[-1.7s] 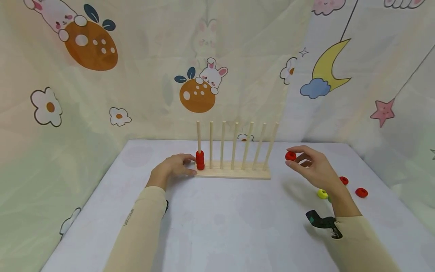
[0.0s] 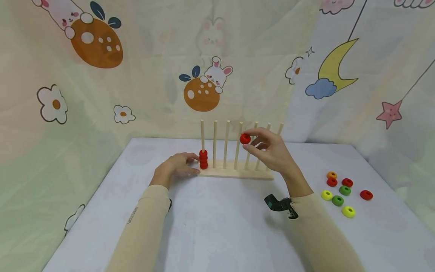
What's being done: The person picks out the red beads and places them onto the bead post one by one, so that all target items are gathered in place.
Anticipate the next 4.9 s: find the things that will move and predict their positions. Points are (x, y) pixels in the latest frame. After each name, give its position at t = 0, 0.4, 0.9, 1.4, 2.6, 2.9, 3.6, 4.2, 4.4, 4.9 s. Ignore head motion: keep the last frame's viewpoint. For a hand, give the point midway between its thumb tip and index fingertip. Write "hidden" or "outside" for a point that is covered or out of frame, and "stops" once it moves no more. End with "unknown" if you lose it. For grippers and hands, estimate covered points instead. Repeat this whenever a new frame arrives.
red wooden bead: (245, 138) (230, 133) (215, 124) (205, 121) (203, 150) stops
right hand: (246, 141) (230, 135) (215, 126) (206, 121) (206, 133) (219, 144) (253, 159) (278, 165) (285, 167) (310, 167)

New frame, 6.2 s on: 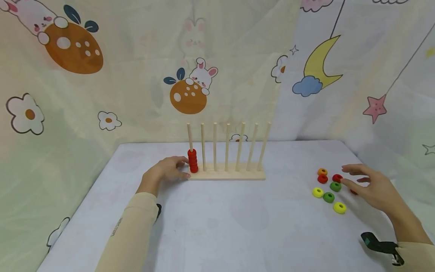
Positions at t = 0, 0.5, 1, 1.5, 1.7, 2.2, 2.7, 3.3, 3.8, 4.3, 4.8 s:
red wooden bead: (354, 191) (354, 191) (354, 191) (355, 192) (356, 188) (355, 181) (335, 170) (311, 162) (293, 156) (276, 151) (260, 145)
right hand: (345, 176) (349, 182) (354, 188) (356, 192) (355, 190) (347, 181) (333, 172) (311, 164) (292, 158) (275, 153) (257, 148)

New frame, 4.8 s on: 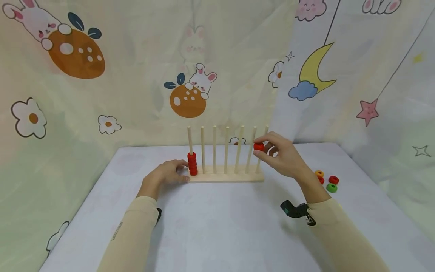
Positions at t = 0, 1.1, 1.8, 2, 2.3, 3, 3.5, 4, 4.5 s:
red wooden bead: (259, 147) (219, 136) (200, 131) (198, 128) (192, 129) (191, 151) stops
right hand: (255, 150) (215, 138) (198, 132) (195, 130) (190, 129) (184, 128) (189, 137) (204, 148) (225, 157)

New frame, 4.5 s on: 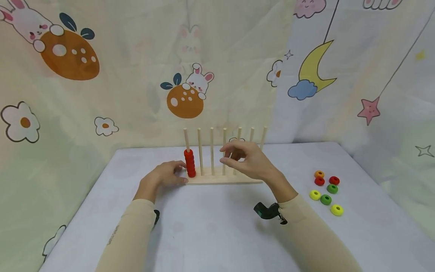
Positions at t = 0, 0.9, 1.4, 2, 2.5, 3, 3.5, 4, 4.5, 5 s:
red wooden bead: (334, 181) (334, 181) (334, 181) (334, 181) (334, 181) (334, 181) (334, 181) (340, 183) (347, 182) (351, 177)
right hand: (223, 159) (255, 167) (280, 169) (312, 172) (336, 174) (341, 177) (342, 182) (340, 187) (344, 184) (341, 177)

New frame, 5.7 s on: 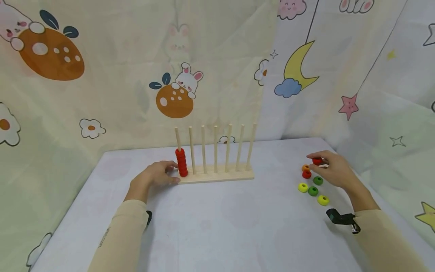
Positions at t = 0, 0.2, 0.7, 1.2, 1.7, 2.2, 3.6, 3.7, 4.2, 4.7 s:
red wooden bead: (317, 160) (311, 158) (292, 152) (272, 150) (256, 146) (239, 147) (184, 131) (183, 129) (177, 125) (179, 147)
right hand: (312, 163) (306, 160) (290, 154) (269, 152) (253, 150) (237, 150) (184, 133) (182, 131) (176, 128) (174, 128)

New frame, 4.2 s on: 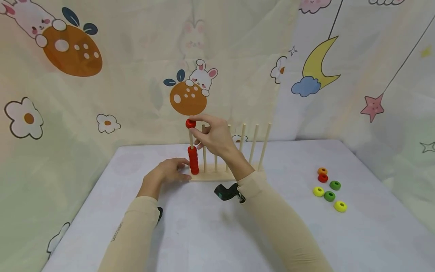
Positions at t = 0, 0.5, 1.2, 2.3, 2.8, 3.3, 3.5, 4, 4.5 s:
red wooden bead: (190, 123) (192, 145) stops
right hand: (189, 126) (187, 126) (200, 140) (246, 162) (270, 166) (293, 171) (301, 171) (317, 176) (321, 180)

